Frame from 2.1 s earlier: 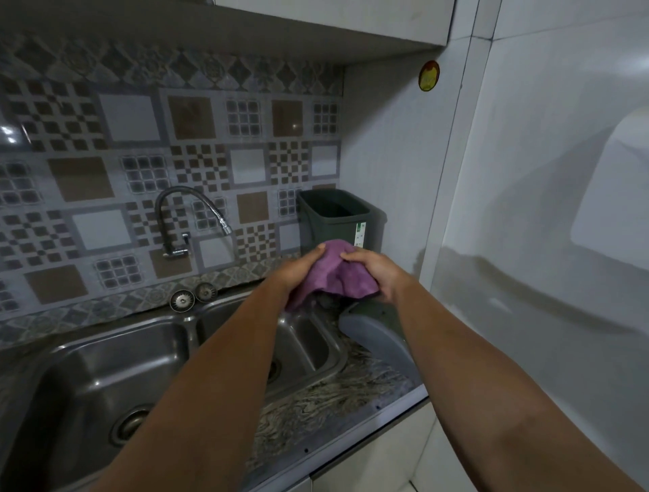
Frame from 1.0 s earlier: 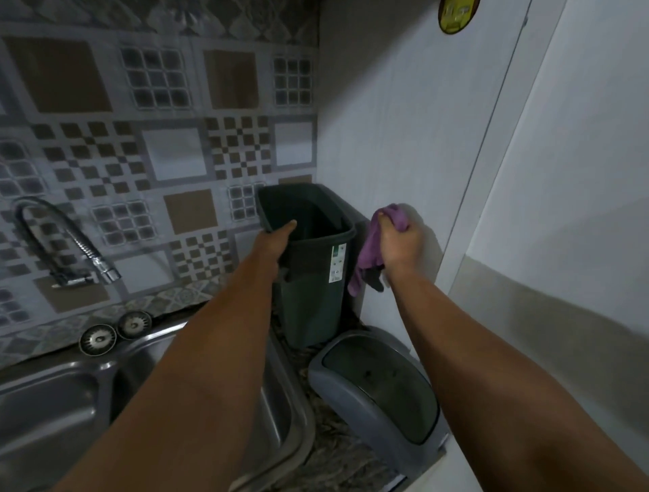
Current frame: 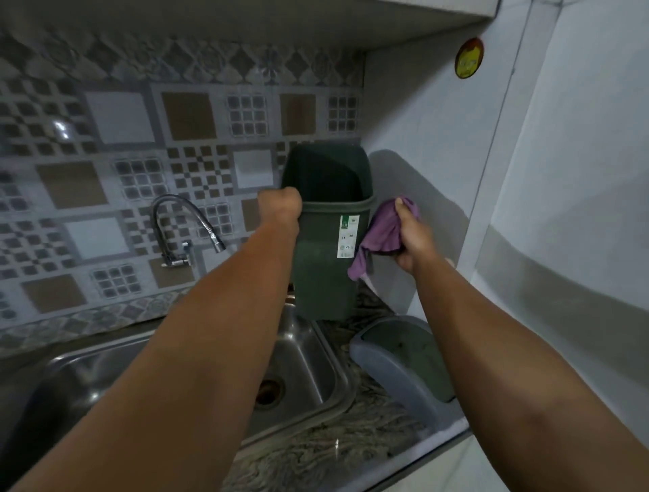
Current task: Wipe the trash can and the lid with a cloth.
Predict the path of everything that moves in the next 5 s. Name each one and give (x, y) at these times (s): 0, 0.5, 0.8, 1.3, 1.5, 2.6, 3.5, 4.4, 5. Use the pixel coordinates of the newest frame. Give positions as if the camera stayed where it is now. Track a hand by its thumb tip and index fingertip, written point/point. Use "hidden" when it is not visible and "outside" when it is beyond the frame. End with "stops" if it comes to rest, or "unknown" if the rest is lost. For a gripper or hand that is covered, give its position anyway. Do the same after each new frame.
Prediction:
purple cloth: (381, 233) (370, 354) (326, 420) (295, 435) (293, 436) (280, 471) outside (271, 481) outside
green trash can: (328, 233) (288, 382) (238, 448) (216, 451) (211, 467) outside outside outside outside
left hand: (288, 195)/(285, 195) (218, 289)/(230, 289) (150, 352)/(162, 358) (140, 362)/(135, 354) (244, 434)/(214, 408) (212, 471)/(211, 454) (197, 475)/(204, 469) (185, 446)/(177, 466) (164, 427)/(160, 444)
right hand: (391, 202)/(389, 212) (383, 310)/(375, 313) (331, 369)/(323, 380) (298, 391)/(308, 392) (297, 394)/(304, 394) (308, 431)/(310, 413) outside (276, 477)/(296, 465) outside

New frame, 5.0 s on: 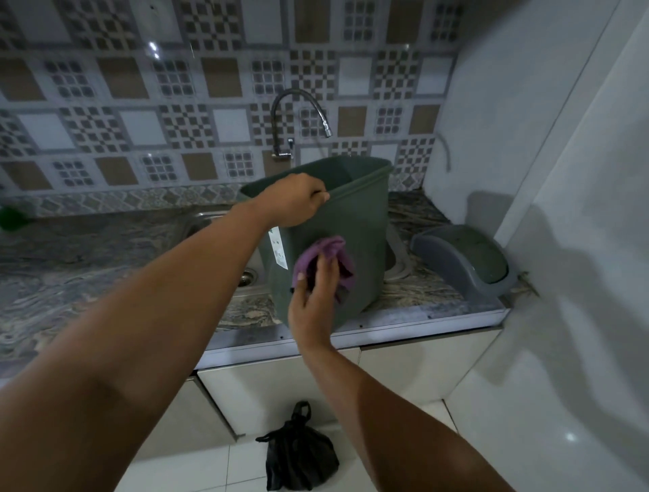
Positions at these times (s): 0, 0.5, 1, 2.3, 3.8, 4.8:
purple cloth: (322, 262) (362, 254) (366, 194) (391, 252) (345, 330) (315, 331)
green trash can: (327, 233) (316, 242) (324, 260) (326, 249) (333, 252) (325, 248)
left hand: (324, 193)/(318, 206) (323, 204)/(313, 216) (319, 193)/(313, 204) (325, 221)/(321, 208) (373, 201)/(354, 194) (367, 194)/(351, 190)
right hand: (304, 270)/(320, 249) (361, 250)/(373, 250) (350, 199)/(364, 183) (402, 241)/(392, 237) (358, 310)/(352, 312) (309, 330)/(327, 326)

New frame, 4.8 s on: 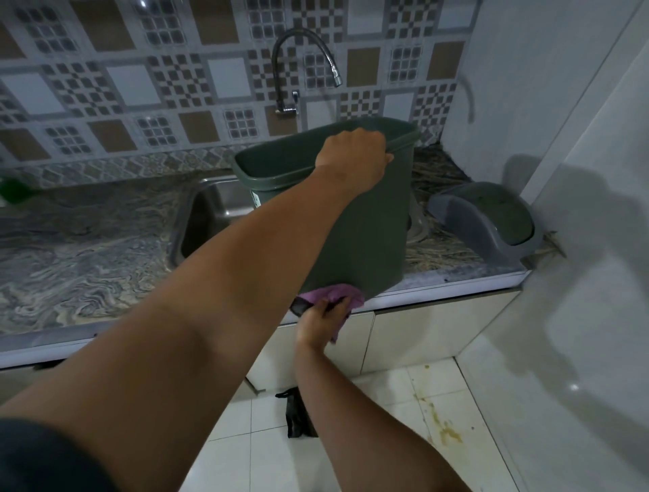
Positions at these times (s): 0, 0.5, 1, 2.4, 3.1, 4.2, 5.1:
purple cloth: (330, 299) (403, 266) (416, 178) (379, 221) (361, 241) (400, 231) (404, 146)
green trash can: (340, 213) (334, 223) (333, 229) (350, 200) (324, 199) (358, 160) (350, 187)
left hand: (386, 151)/(367, 147) (381, 154)/(360, 151) (365, 157)/(338, 155) (385, 194)/(361, 195) (384, 181)/(357, 177) (391, 115)/(368, 125) (368, 140)/(346, 150)
right hand: (324, 299)/(342, 294) (392, 260)/(392, 252) (413, 173)/(401, 181) (392, 207)/(379, 212) (364, 240)/(357, 233) (396, 235)/(410, 218) (397, 161)/(399, 142)

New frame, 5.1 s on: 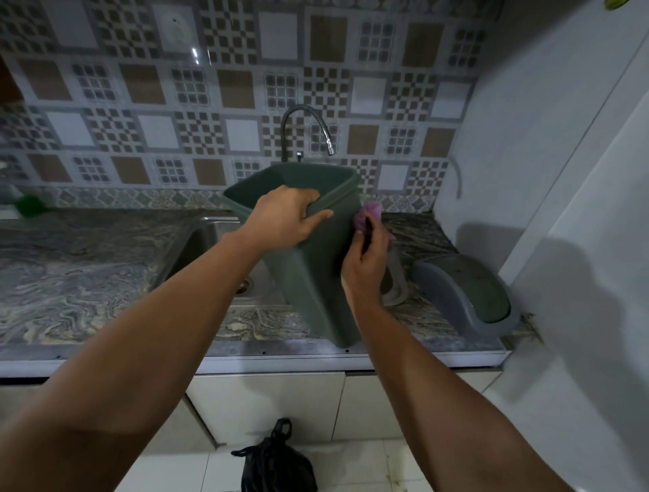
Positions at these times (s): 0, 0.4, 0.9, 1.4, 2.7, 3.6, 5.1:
purple cloth: (369, 218) (375, 305) (348, 309) (359, 257) (340, 248) (362, 235) (330, 276)
green trash can: (309, 251) (329, 267) (318, 260) (311, 263) (320, 258) (313, 259) (296, 259)
left hand: (330, 212)/(311, 217) (336, 267)/(330, 258) (357, 269)/(312, 266) (345, 260)/(326, 266) (309, 248)/(294, 264) (323, 245)/(303, 262) (330, 249)/(312, 235)
right hand: (361, 231)/(366, 214) (371, 255)/(356, 269) (362, 258)/(347, 265) (357, 257)/(364, 250) (330, 253)/(347, 236) (356, 231)/(364, 220) (348, 260)/(336, 265)

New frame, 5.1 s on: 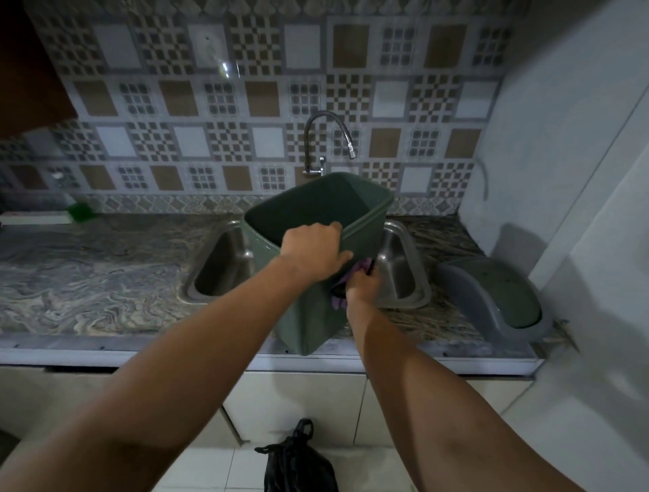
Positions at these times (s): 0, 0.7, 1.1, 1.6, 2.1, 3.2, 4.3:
purple cloth: (351, 276) (420, 216) (377, 302) (373, 307) (408, 262) (417, 202) (368, 297)
green trash can: (316, 258) (335, 260) (336, 261) (340, 246) (336, 263) (350, 258) (342, 257)
left hand: (349, 248)/(332, 235) (334, 246)/(320, 238) (323, 257)/(324, 236) (342, 234)/(319, 235) (344, 250)/(322, 246) (375, 284)/(352, 257) (320, 234)/(286, 207)
right hand: (368, 260)/(356, 265) (414, 221)/(428, 211) (386, 299)/(382, 296) (389, 300)/(391, 299) (410, 251)/(404, 250) (421, 187)/(411, 205) (382, 279)/(393, 269)

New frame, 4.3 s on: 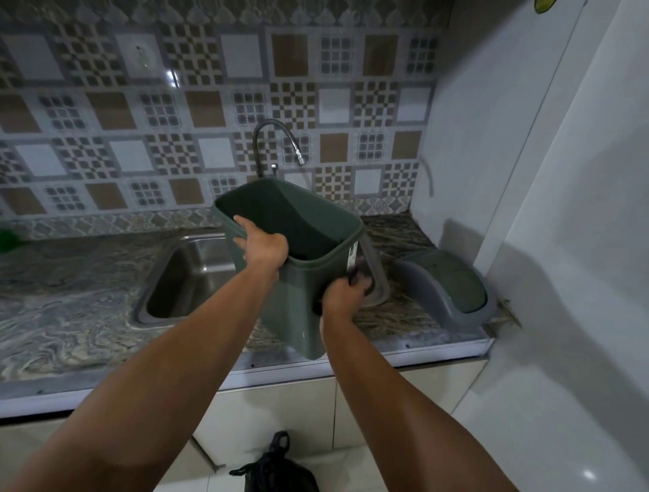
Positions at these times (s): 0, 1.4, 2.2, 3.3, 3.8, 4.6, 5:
purple cloth: (327, 300) (401, 208) (364, 286) hidden (328, 225) (282, 269) (307, 319)
green trash can: (296, 264) (320, 253) (329, 262) (331, 264) (340, 285) (327, 238) (311, 265)
left hand: (271, 243)/(234, 219) (291, 224)/(300, 200) (304, 224)/(323, 203) (298, 223)/(318, 197) (310, 242)/(327, 219) (286, 213)/(296, 189) (280, 228)/(297, 203)
right hand: (337, 282)/(348, 270) (403, 209)/(405, 195) (355, 287)/(358, 288) (343, 264)/(353, 255) (324, 229)/(320, 226) (285, 273)/(275, 268) (308, 312)/(308, 315)

